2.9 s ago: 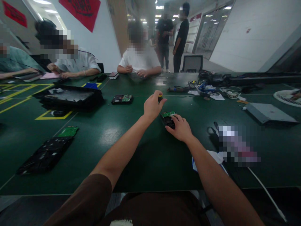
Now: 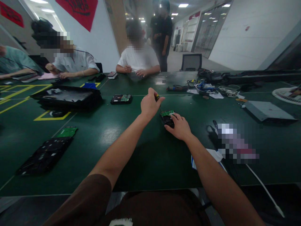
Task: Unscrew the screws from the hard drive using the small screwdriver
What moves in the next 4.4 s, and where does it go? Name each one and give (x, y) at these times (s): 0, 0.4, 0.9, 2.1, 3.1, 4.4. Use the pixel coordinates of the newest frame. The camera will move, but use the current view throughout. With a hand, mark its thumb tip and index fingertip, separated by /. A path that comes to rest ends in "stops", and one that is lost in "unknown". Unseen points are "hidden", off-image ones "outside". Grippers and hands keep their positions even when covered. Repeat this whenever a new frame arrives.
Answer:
left hand: (163, 98)/(157, 94) (160, 97)/(162, 93) (163, 98)/(164, 94) (159, 94)/(159, 96) (158, 94)/(158, 97) (159, 94)/(163, 97)

